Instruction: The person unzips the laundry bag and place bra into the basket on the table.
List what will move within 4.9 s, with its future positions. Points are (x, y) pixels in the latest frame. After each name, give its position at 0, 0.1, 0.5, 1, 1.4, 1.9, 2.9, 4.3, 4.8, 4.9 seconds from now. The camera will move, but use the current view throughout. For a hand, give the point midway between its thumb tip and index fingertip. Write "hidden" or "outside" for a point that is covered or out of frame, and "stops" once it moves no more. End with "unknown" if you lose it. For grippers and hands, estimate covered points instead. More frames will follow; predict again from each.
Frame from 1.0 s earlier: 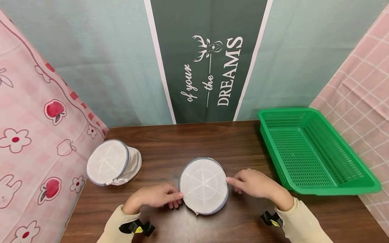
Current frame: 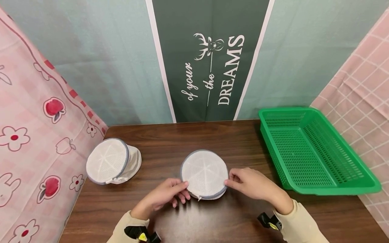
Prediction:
round white mesh laundry bag with blue trim: (204, 174) (204, 174) (205, 172) (207, 169) (207, 168) (207, 166) stops
left hand: (192, 192) (193, 191) (194, 184) (195, 182) (196, 181) (198, 182) (205, 186) stops
right hand: (233, 185) (232, 183) (234, 179) (218, 195) (212, 198) (215, 192) stops

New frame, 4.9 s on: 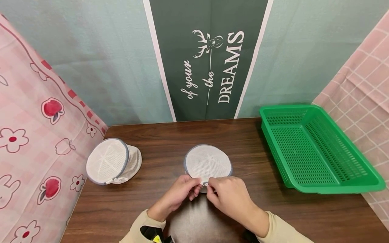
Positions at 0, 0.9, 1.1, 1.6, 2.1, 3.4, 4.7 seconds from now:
right hand: (218, 192) (233, 190) (236, 189) (241, 187) (244, 182) (246, 168) (243, 162)

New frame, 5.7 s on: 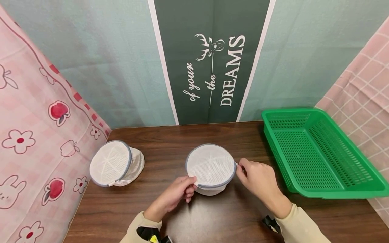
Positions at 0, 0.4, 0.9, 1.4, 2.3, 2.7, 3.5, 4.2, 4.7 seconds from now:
left hand: (199, 186) (194, 178) (191, 174) (201, 186) (210, 190) (213, 190) stops
right hand: (247, 170) (246, 175) (245, 180) (246, 179) (238, 185) (234, 188) (230, 191) stops

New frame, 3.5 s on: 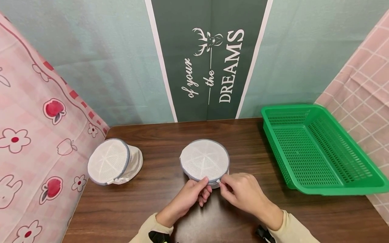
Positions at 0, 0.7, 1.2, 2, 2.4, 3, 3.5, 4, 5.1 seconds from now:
right hand: (228, 189) (230, 189) (231, 188) (234, 186) (236, 185) (240, 179) (243, 175) (244, 173) (245, 167)

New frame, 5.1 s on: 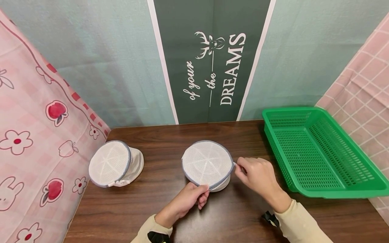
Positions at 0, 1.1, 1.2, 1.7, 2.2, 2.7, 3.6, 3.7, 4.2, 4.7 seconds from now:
left hand: (212, 195) (212, 197) (212, 197) (210, 193) (206, 186) (207, 189) (204, 182) (205, 183) (209, 185) (217, 188)
right hand: (247, 169) (248, 162) (249, 163) (249, 164) (248, 169) (249, 171) (244, 178) (243, 179) (238, 182) (232, 185)

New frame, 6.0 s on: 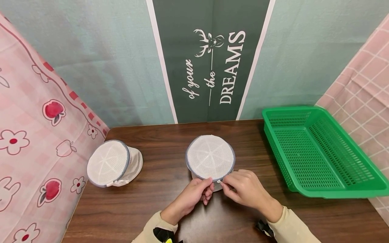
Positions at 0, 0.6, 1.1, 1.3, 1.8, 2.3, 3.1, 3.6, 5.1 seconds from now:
right hand: (230, 187) (233, 186) (236, 185) (238, 183) (239, 181) (243, 176) (249, 167) (248, 162) (249, 166)

